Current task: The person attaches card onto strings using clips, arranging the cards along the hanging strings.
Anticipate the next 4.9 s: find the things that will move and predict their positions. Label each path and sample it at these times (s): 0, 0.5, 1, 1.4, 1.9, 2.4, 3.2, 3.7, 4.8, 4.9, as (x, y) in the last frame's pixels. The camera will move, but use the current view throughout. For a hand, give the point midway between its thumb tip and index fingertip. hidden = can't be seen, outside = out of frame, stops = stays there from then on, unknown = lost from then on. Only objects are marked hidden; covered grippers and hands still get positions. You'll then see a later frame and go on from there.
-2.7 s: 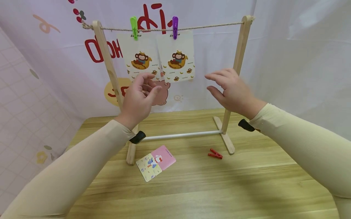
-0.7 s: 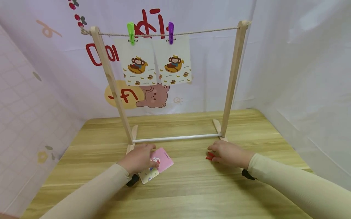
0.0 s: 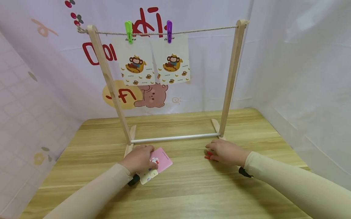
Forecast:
pink and yellow kitty card: (155, 165) (155, 165) (154, 166) (154, 166) (155, 165) (155, 165) (155, 163) (155, 161) (162, 145) (163, 144)
red clip: (209, 156) (209, 155) (210, 155) (210, 155) (210, 155) (210, 155) (210, 154) (211, 152) (211, 138) (211, 137)
left hand: (156, 161) (156, 162) (155, 161) (155, 160) (155, 161) (155, 157) (155, 150) (156, 146) (160, 132) (160, 132)
right hand: (209, 154) (209, 156) (211, 157) (211, 158) (211, 158) (210, 160) (209, 156) (209, 152) (210, 141) (210, 140)

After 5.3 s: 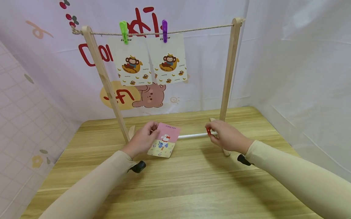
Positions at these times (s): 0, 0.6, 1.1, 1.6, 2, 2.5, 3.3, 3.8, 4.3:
pink and yellow kitty card: (164, 140) (168, 134) (171, 131) (174, 126) (177, 121) (182, 110) (191, 92) (195, 80) (197, 71)
red clip: (209, 131) (209, 123) (209, 117) (209, 113) (210, 108) (211, 97) (215, 77) (219, 61) (219, 48)
left hand: (160, 130) (162, 126) (164, 122) (167, 118) (168, 114) (172, 103) (180, 86) (184, 72) (186, 62)
right hand: (209, 134) (208, 126) (210, 119) (211, 115) (213, 109) (215, 98) (221, 76) (224, 60) (224, 45)

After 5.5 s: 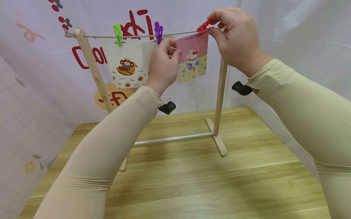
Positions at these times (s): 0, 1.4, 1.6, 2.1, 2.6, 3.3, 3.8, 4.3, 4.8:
red clip: (205, 27) (198, 32) (198, 32) (198, 34) (198, 36) (197, 38) (197, 37) (197, 35) (197, 31)
right hand: (209, 23) (201, 27) (200, 29) (200, 29) (199, 33) (198, 36) (198, 35) (197, 29) (199, 23)

